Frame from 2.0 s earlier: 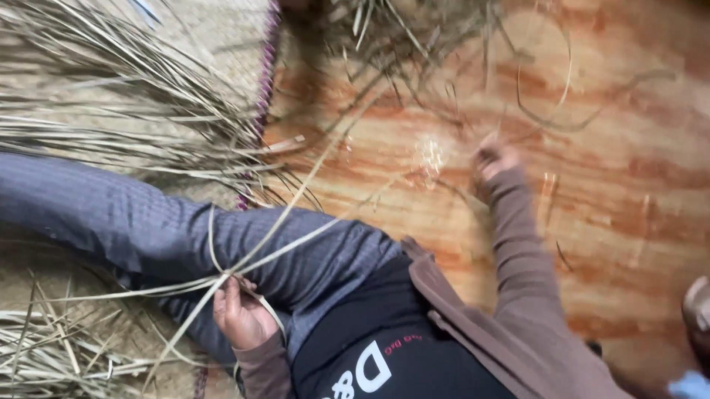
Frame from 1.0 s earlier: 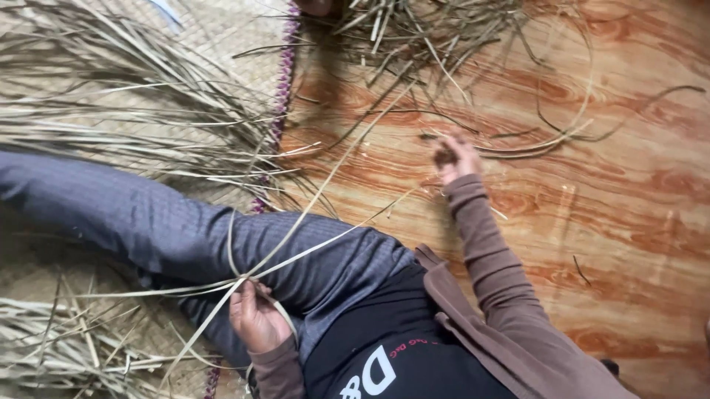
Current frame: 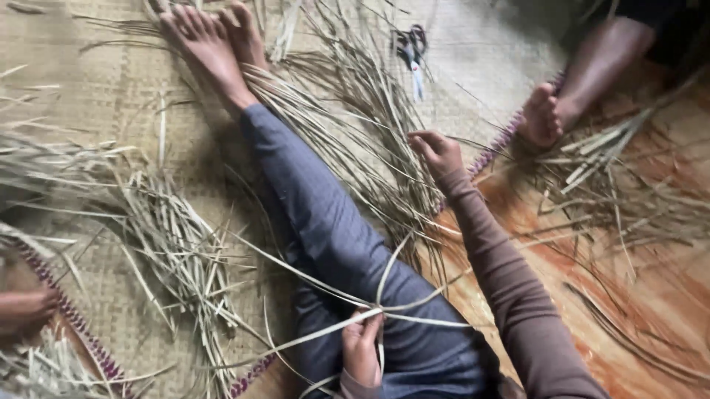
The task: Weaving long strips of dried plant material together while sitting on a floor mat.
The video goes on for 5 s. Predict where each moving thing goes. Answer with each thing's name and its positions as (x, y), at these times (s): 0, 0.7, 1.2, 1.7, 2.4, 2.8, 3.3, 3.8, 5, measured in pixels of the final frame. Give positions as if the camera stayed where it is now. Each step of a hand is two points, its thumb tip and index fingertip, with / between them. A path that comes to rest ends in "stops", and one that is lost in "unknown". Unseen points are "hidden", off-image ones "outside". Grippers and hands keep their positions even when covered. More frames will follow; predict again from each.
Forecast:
star-shaped bunch of interwoven dried strips: (377, 309) hidden hidden (404, 308) (398, 314) (388, 295) stops
long pale dried strip: hidden hidden hidden (386, 112) (406, 169) (422, 284) (410, 297) (399, 300) (397, 301)
right hand: (414, 143)/(410, 135) (335, 91)/(333, 84) (303, 86)/(301, 68) (314, 99)/(316, 99) (395, 161)/(395, 169) (442, 306)/(442, 303) (414, 303)/(413, 299) (411, 305)/(408, 299) (403, 303)/(405, 304)

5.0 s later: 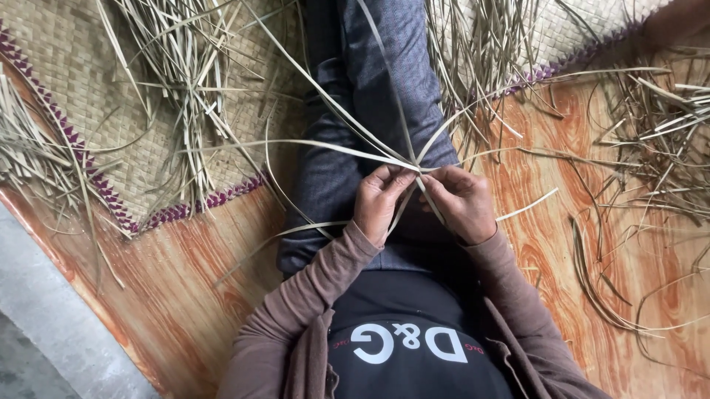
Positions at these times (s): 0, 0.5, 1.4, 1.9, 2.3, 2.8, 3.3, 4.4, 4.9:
star-shaped bunch of interwoven dried strips: (416, 168) (414, 168) (413, 166) (411, 166) (409, 164) (407, 163) (407, 162) (411, 165) (400, 162)
long pale dried strip: (419, 177) (417, 177) (414, 170) (412, 168) (411, 166) (408, 165) (411, 165) (419, 175) (424, 189)
left hand: (415, 172)/(413, 174) (413, 169)/(411, 176) (412, 169)/(412, 173) (409, 170)/(412, 174) (411, 166)/(411, 171) (410, 165)/(413, 172) (411, 168)/(412, 173) (410, 167)/(411, 172) (402, 166)/(402, 167)
right hand: (426, 181)/(425, 184) (424, 184)/(422, 179) (416, 174)/(418, 172) (404, 175)/(412, 168) (417, 168)/(424, 167) (413, 170)/(415, 167) (420, 171)/(414, 158) (421, 187)/(425, 188) (469, 230)/(467, 239)

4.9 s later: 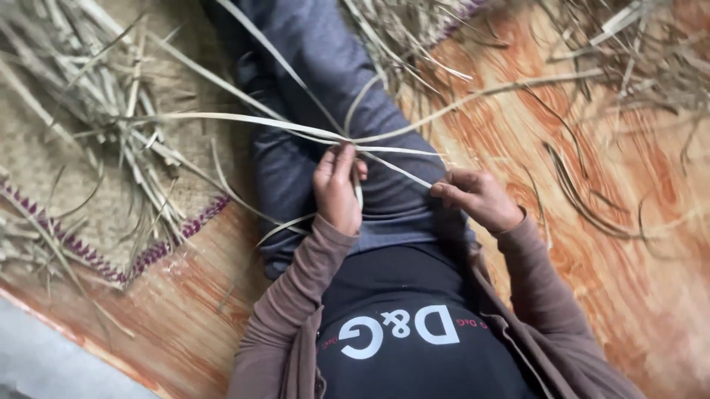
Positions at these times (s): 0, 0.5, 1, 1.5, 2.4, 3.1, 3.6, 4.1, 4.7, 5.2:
star-shaped bunch of interwoven dried strips: (347, 142) (349, 145) (348, 140) (364, 148) (365, 154) (370, 153) (369, 153) (370, 154) (365, 157) (361, 146)
long pale dried strip: (383, 162) (414, 178) (398, 168) (345, 114) (407, 25) (361, 98) (377, 56) (386, 47) (400, 40) (367, 81)
left hand: (350, 146)/(351, 146) (349, 147)/(350, 148) (348, 149)/(351, 145) (369, 152)/(375, 161) (364, 162)/(370, 156) (372, 151)/(368, 160) (373, 152)/(370, 161) (371, 156)/(369, 162) (367, 159)/(367, 168) (359, 150)/(361, 153)
right hand: (437, 190)/(439, 199) (492, 209)/(492, 214) (571, 224)/(577, 229) (357, 126)/(367, 117) outside (361, 121)/(369, 119) (370, 70)/(374, 74) (385, 46)/(386, 50) (407, 18)/(406, 18) (391, 67)/(392, 45)

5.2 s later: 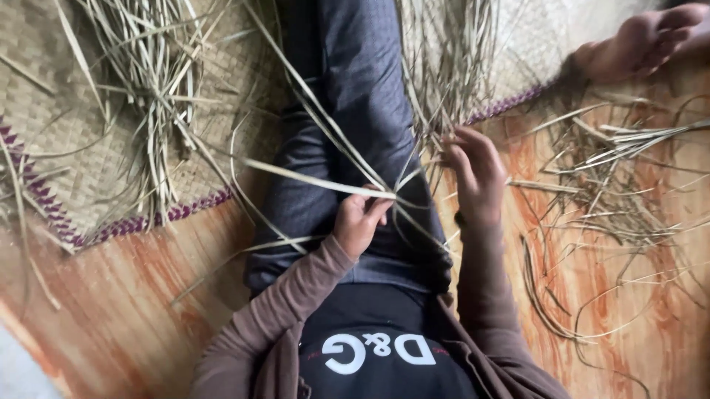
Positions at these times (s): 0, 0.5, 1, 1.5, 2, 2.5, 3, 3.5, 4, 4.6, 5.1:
star-shaped bunch of interwoven dried strips: (394, 196) (399, 194) (398, 193) (398, 191) (397, 193) (388, 184) (409, 191) (403, 193) (403, 187) (396, 187) (410, 208)
long pale dried strip: (427, 147) (403, 198) (403, 202) (410, 207) (449, 180) (529, 291) (574, 353) outside (604, 271) (600, 247) hidden
left hand: (391, 199)/(391, 201) (399, 193)/(396, 198) (397, 192)/(396, 195) (397, 192)/(397, 197) (399, 193)/(396, 205) (393, 191)/(386, 187) (410, 193)/(406, 195) (400, 200)/(406, 195) (399, 192)/(403, 188) (392, 194)/(397, 190) (409, 214)/(413, 209)
right hand: (453, 146)/(458, 129) (399, 209)/(402, 205) (401, 212)/(407, 209) (404, 210)/(411, 210) (446, 201)/(448, 200) unknown

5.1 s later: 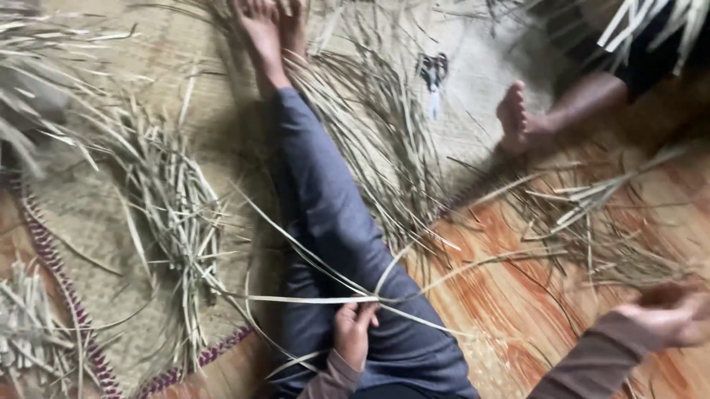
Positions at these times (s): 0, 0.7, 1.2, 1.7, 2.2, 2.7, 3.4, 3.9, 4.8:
star-shaped bunch of interwoven dried strips: (375, 298) (373, 304) (369, 303) (375, 298) (382, 298) (385, 300) (388, 301) (390, 299) (401, 297)
left hand: (375, 304)/(378, 297) (370, 308)/(374, 302) (368, 308)/(370, 304) (375, 302)/(374, 297) (381, 301)/(380, 299) (385, 303)/(384, 300) (389, 302)/(387, 301) (391, 301)/(387, 298) (239, 35)/outside
right hand: (701, 288)/(696, 290) (390, 127)/(390, 127) (417, 167)/(416, 171) (446, 167)/(457, 162) (350, 119)/(349, 115) (340, 118)/(339, 118) (307, 88)/(301, 94) (303, 94)/(302, 91) (311, 85)/(310, 87)

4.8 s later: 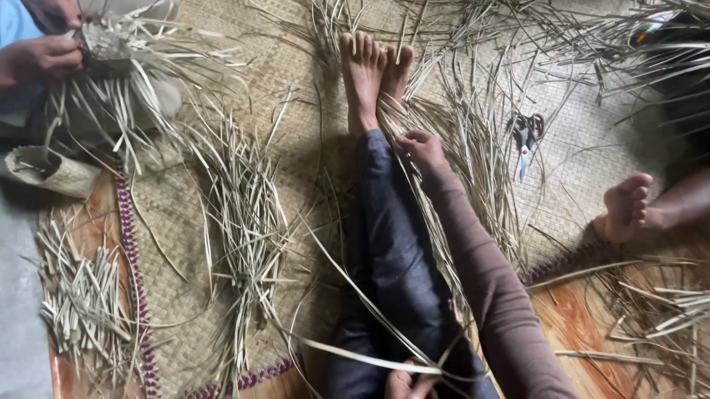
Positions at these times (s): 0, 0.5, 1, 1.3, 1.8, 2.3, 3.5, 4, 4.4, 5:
star-shaped bunch of interwoven dried strips: (437, 370) (419, 375) (416, 370) (407, 361) (408, 354) (409, 354) (405, 351) stops
long pale dried strip: (402, 150) (474, 196) (673, 198) (625, 250) (557, 324) (412, 336) (407, 344) (403, 344) stops
left hand: (346, 84)/(364, 52) (419, 385)/(423, 380) (415, 379)/(417, 379) (409, 365)/(408, 368) (409, 358)/(410, 357) (407, 355)/(407, 359) stops
right hand: (398, 140)/(397, 140) (485, 205)/(478, 199) (690, 232)/(699, 227) (696, 284)/(701, 284) (470, 349)/(471, 344) (424, 373)/(419, 365) (411, 364)/(409, 346) (408, 362)/(406, 349) (410, 364)/(404, 356) (405, 380)/(402, 383)

